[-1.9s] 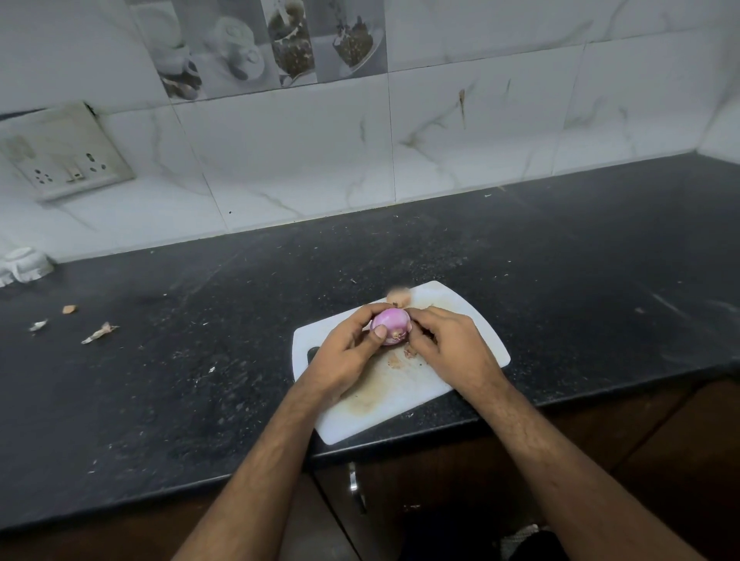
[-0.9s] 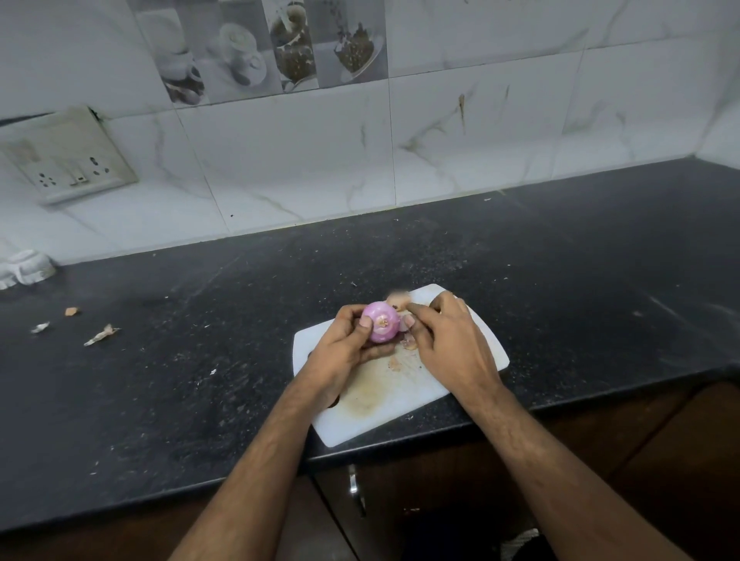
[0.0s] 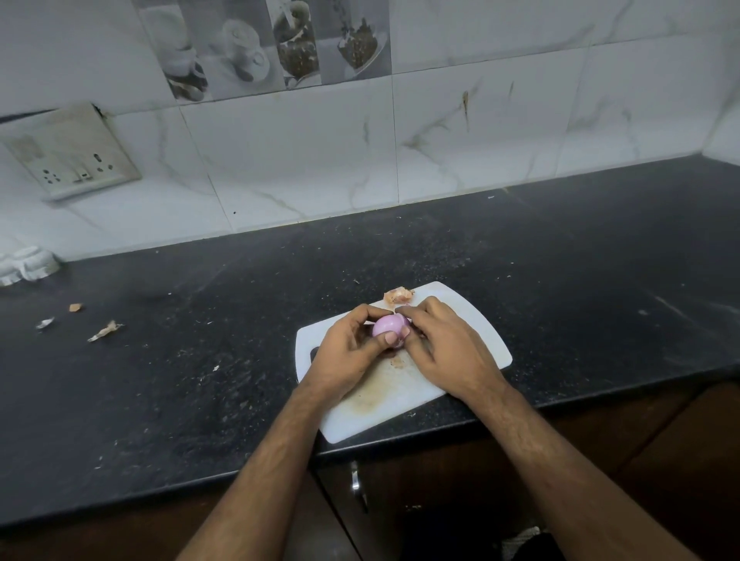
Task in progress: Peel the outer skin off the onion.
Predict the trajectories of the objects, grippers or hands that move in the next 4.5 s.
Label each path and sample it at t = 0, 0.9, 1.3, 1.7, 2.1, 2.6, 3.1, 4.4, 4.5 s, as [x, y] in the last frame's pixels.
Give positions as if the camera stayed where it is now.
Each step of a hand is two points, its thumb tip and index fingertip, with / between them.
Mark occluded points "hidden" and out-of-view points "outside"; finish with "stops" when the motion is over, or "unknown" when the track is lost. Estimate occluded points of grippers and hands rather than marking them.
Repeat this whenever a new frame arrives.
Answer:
purple onion: [391, 331] [397, 331] [391, 324] [395, 326] [396, 327] [392, 325] [388, 331] [374, 344] [372, 339]
left hand: [397, 332]/[394, 320] [393, 329]/[401, 313] [377, 316]/[387, 310] [389, 322]/[391, 321] [389, 324]/[391, 323] [378, 315]/[393, 311] [383, 319]/[394, 320] [375, 340]/[386, 330] [370, 334]/[380, 323]
right hand: [403, 328]/[398, 309] [422, 317]/[417, 309] [436, 317]/[429, 314] [401, 320]/[402, 308] [409, 324]/[407, 312] [411, 320]/[410, 315] [414, 327]/[404, 314] [403, 328]/[410, 337] [409, 318]/[417, 329]

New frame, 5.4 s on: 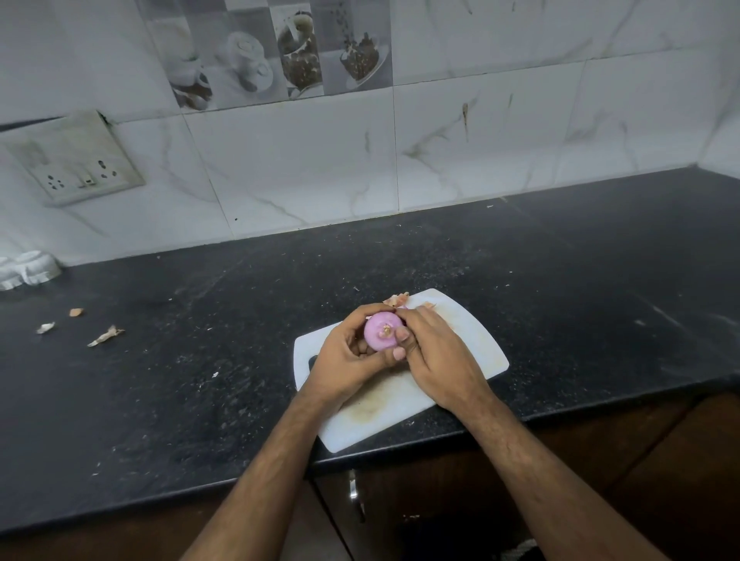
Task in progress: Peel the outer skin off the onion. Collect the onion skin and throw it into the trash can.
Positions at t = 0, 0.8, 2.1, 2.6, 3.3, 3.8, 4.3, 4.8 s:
purple onion: [384, 331] [390, 340] [334, 322] [356, 333] [347, 328] stops
onion skins: [398, 302] [398, 302] [398, 302] [398, 302] [410, 351] [406, 371] [401, 379] [461, 332]
left hand: [403, 352]/[391, 311] [405, 365]/[401, 325] [337, 312]/[332, 314] [347, 309]/[346, 302] [369, 310]/[372, 308] [362, 313]/[377, 305] [361, 313]/[392, 311] [409, 329]/[423, 337]
right hand: [397, 326]/[390, 312] [405, 334]/[404, 338] [423, 315]/[416, 326] [449, 318]/[431, 316] [400, 320]/[393, 334] [389, 333]/[380, 343] [393, 387]/[401, 385] [457, 321]/[442, 313]

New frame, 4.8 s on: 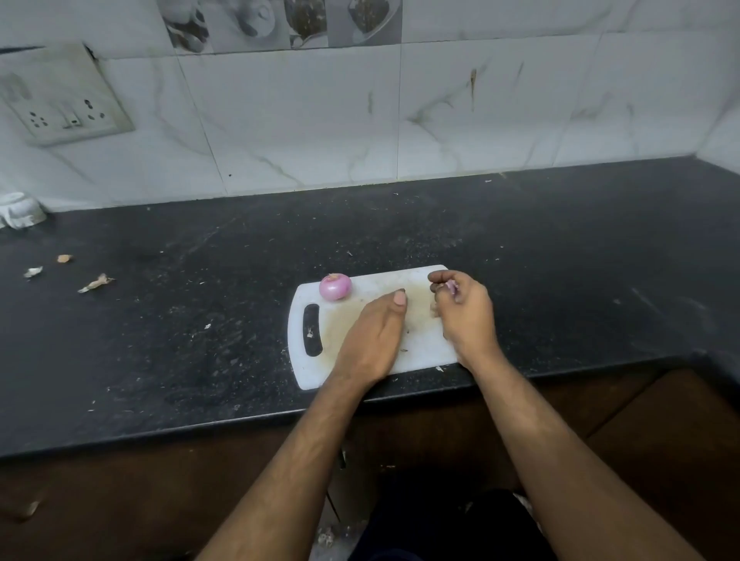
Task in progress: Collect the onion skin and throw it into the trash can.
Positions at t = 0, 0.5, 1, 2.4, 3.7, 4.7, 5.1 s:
onion skins: [449, 293] [466, 288] [477, 289] [478, 291] [462, 285] [356, 443] [250, 501]
left hand: [399, 292]/[412, 302] [440, 345]/[445, 330] [444, 311]/[453, 291] [440, 342]/[461, 322] [398, 385]/[418, 363] [285, 468]/[317, 448] outside/[139, 541]
right hand: [445, 289]/[432, 280] [458, 279]/[447, 278] [469, 279]/[461, 276] [476, 282]/[473, 278] [458, 283]/[448, 282] [340, 466]/[344, 446] [176, 507]/[150, 529]

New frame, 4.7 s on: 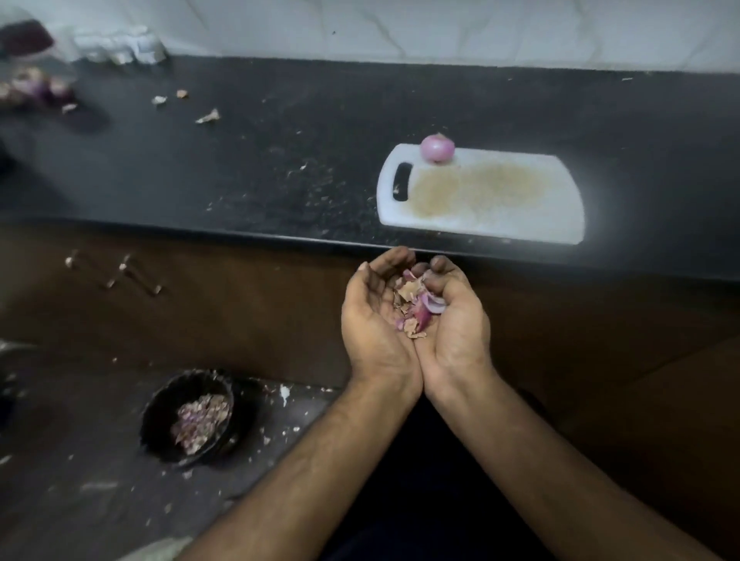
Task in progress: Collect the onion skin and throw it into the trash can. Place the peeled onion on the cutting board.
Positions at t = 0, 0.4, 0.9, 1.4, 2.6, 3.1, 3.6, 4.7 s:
onion skins: [416, 305] [331, 336] [270, 384] [208, 395] [200, 417] stops
left hand: [372, 267]/[404, 255] [226, 321]/[246, 302] [133, 381]/[152, 355] [65, 416]/[109, 380] [166, 330]/[232, 296] [349, 236]/[403, 228] [418, 155]/[464, 164] [398, 97]/[449, 113]
right hand: [420, 279]/[428, 262] [272, 290]/[252, 301] [163, 349]/[162, 347] [144, 343]/[144, 364] [267, 269]/[244, 288] [472, 218]/[435, 223] [521, 162]/[488, 168] [442, 149]/[421, 134]

